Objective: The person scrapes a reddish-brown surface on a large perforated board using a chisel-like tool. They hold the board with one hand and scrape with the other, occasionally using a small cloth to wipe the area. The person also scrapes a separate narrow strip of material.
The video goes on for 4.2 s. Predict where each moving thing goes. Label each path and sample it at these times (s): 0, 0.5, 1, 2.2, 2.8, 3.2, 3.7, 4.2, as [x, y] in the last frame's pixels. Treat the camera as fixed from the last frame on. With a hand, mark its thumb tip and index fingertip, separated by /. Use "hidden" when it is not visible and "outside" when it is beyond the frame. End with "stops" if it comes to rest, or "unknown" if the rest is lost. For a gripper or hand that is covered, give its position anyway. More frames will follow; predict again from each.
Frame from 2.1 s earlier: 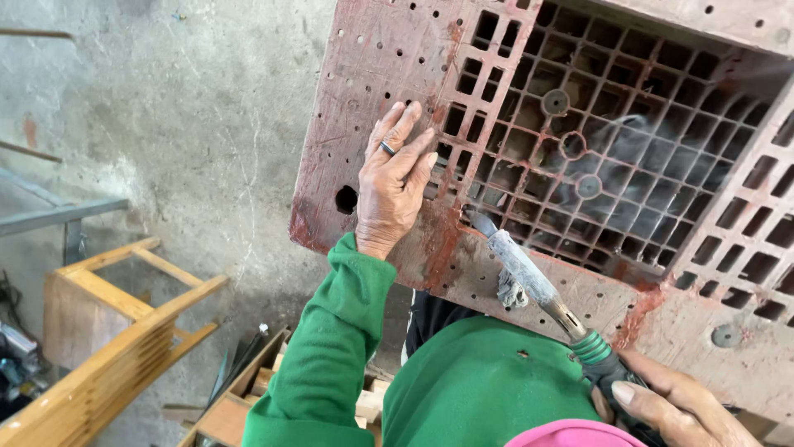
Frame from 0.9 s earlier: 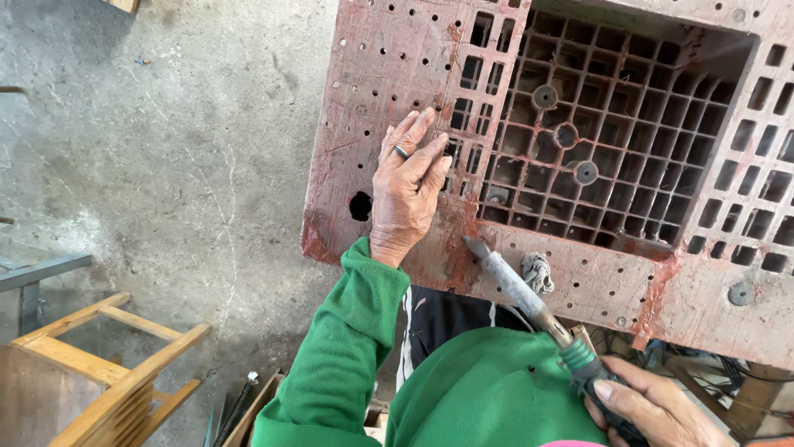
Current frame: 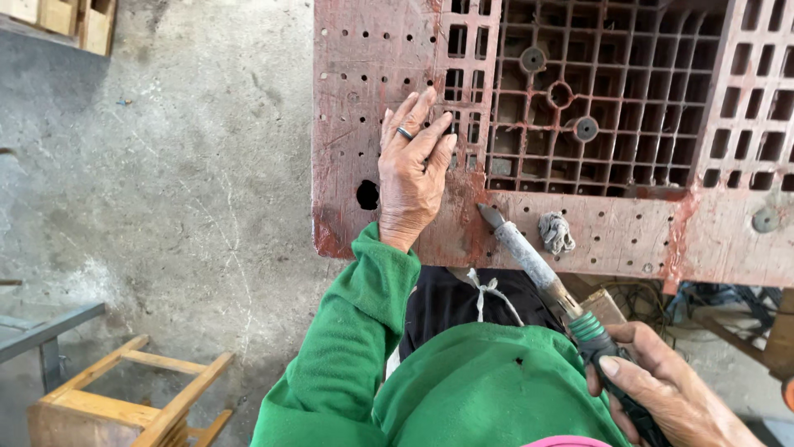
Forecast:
soldering iron with green and black handle: [561, 298] [563, 309] [574, 287] [569, 306] [681, 298] [665, 272] [684, 291] hidden
small crumpled gray cloth: [556, 233] [556, 233] [556, 233] [556, 233] [560, 229] [494, 219] [382, 224] hidden
left hand: [450, 138]/[447, 115] [440, 190]/[435, 166] [429, 193]/[424, 175] [432, 189]/[429, 173] [560, 243]/[558, 209] [496, 236]/[500, 210] [382, 225]/[380, 214] unknown
right hand: [607, 358]/[604, 348] [617, 370]/[611, 349] [627, 343]/[613, 317] [620, 364]/[607, 332] [699, 375]/[682, 334] [683, 339]/[669, 304] [688, 369]/[661, 326] outside

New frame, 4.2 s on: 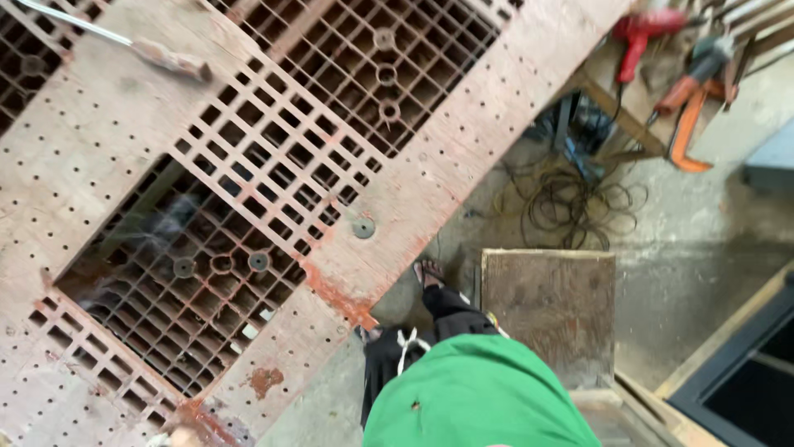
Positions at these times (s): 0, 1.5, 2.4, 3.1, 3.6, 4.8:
soldering iron with green and black handle: hidden [652, 101] [672, 79] [671, 48] [720, 47] [706, 125]
narrow reddish-brown plastic strip: [729, 79] [729, 79] [729, 79] [729, 79] [729, 79] outside
right hand: [625, 254]/[631, 210] [648, 128]/[637, 136] [659, 104]/[650, 107] [659, 71]/[652, 75] [691, 68]/[689, 72] [690, 132]/[680, 137]

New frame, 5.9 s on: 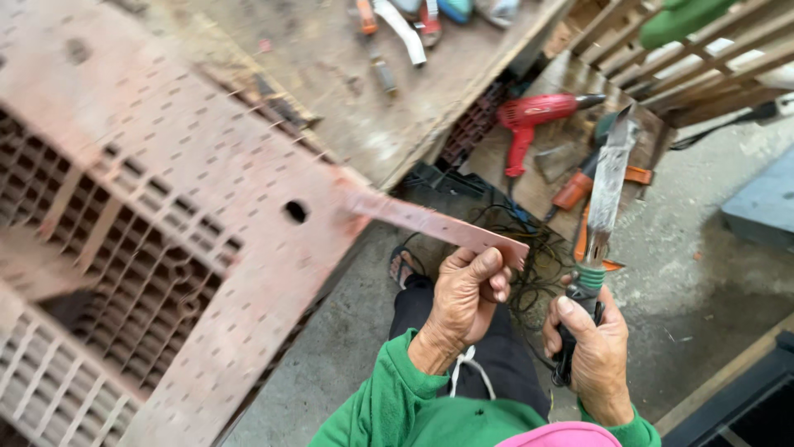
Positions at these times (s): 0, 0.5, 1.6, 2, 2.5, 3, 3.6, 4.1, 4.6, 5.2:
soldering iron with green and black handle: [597, 248] [332, 365] [233, 441] outside outside outside outside outside outside outside
narrow reddish-brown plastic strip: [437, 225] outside outside outside outside outside outside outside outside outside
left hand: [494, 256]/[508, 253] outside/[272, 444] outside outside outside outside outside outside outside outside
right hand: [564, 303]/[567, 281] [343, 436]/[346, 397] outside/[265, 441] outside outside outside outside outside outside outside

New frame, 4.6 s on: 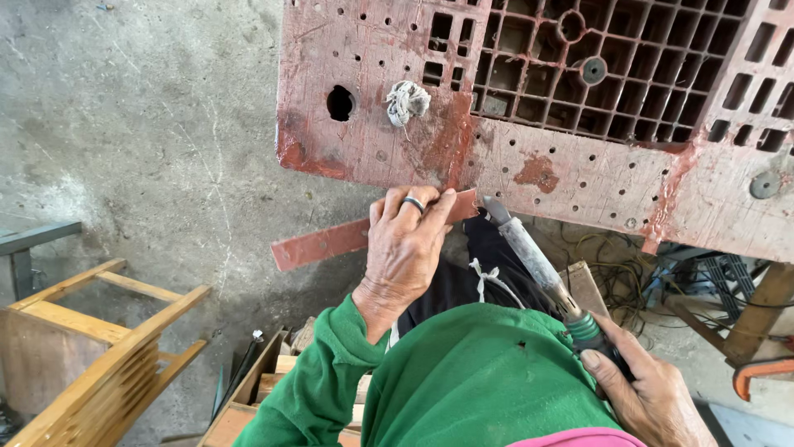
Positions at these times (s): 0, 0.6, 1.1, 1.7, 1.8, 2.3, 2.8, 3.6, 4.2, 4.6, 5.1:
soldering iron with green and black handle: [564, 302] [549, 291] [542, 289] [544, 295] [544, 294] [543, 298] [545, 294] [548, 283] [536, 287] [542, 281] [557, 285]
narrow reddish-brown plastic strip: [370, 232] [373, 215] [370, 210] [371, 207] [373, 211] [375, 215] [380, 230] [397, 240] [401, 247] stops
left hand: [447, 230]/[451, 192] [448, 227]/[450, 189] [447, 222]/[450, 184] [448, 222]/[450, 184] [448, 222]/[451, 184] [448, 223]/[450, 183] [450, 225]/[445, 188] [451, 234]/[434, 199] [450, 232]/[435, 202] stops
right hand: [587, 355]/[598, 318] [567, 352]/[588, 301] [561, 354]/[578, 304] [558, 348]/[579, 301] [558, 348]/[579, 301] [555, 348]/[575, 299] [559, 348]/[578, 297] [563, 341]/[584, 290] [550, 347]/[571, 293] [557, 338]/[578, 288] [579, 345]/[594, 295]

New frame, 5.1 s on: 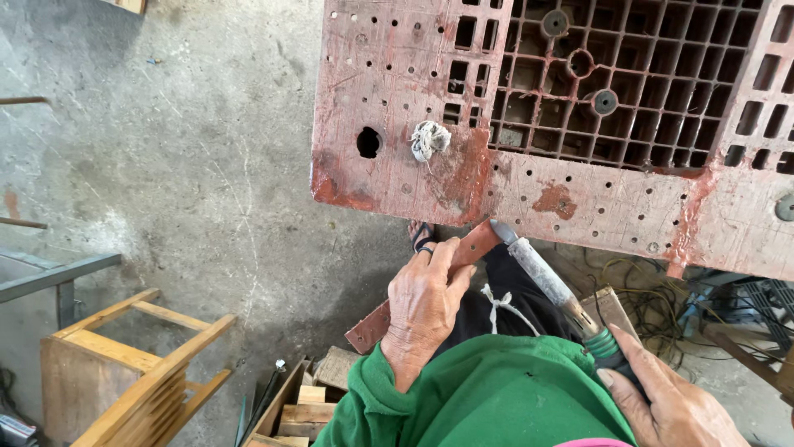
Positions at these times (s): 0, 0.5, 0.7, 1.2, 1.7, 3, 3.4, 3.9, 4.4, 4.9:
soldering iron with green and black handle: [579, 317] [581, 320] [580, 313] [575, 300] [570, 301] [598, 288] [608, 282] [593, 278] [597, 281] [594, 289]
narrow reddish-brown plastic strip: [424, 284] [424, 286] [423, 287] [423, 283] [422, 285] [397, 273] stops
left hand: [470, 269]/[456, 240] [471, 267]/[455, 239] [471, 267]/[456, 240] [470, 268]/[454, 239] [470, 267]/[453, 237] [449, 271]/[440, 238] stops
right hand: [605, 379]/[618, 327] [610, 377]/[618, 319] [609, 377]/[620, 317] [605, 372]/[618, 316] [598, 369]/[608, 311] [642, 346]/[640, 288] [656, 342]/[653, 285] [641, 335]/[639, 281] [640, 338]/[641, 284] [629, 340]/[631, 288]

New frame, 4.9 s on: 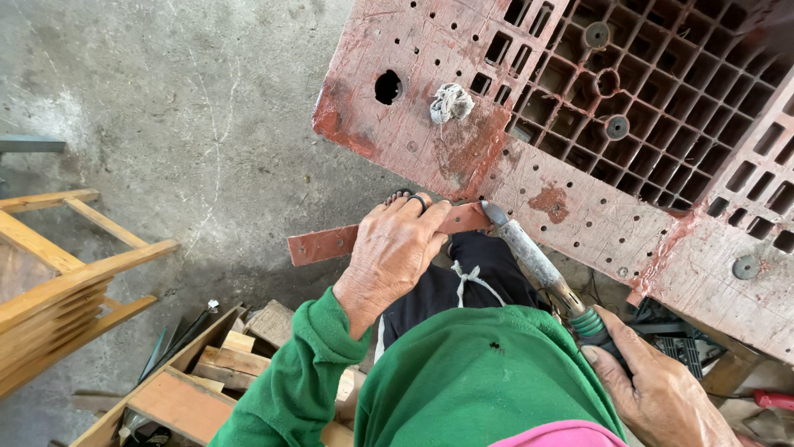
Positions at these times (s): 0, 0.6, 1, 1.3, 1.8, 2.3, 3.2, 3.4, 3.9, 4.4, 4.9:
soldering iron with green and black handle: [567, 299] [539, 303] [534, 296] [524, 299] [483, 310] [474, 309] [506, 299] [506, 301] [534, 320] [553, 333] [559, 334]
narrow reddish-brown plastic strip: [390, 233] [391, 262] [375, 270] [398, 256] [415, 227] [415, 228] [410, 263] [411, 265] [417, 271] stops
left hand: [444, 241]/[444, 203] [446, 251]/[438, 218] [414, 263]/[402, 230] [419, 258]/[414, 229] [413, 224]/[424, 239] [414, 225]/[420, 240] [415, 243]/[423, 255] [416, 245]/[424, 257] [420, 248]/[431, 257] [426, 245]/[436, 257] [430, 238]/[434, 239]
right hand: [587, 353]/[600, 307] [558, 360]/[572, 310] [542, 349]/[563, 303] [532, 352]/[555, 306] [474, 362]/[506, 327] [459, 359]/[496, 324] [506, 361]/[537, 311] [509, 363]/[538, 309] [540, 378]/[563, 331] [558, 393]/[578, 352] [560, 415]/[556, 364]

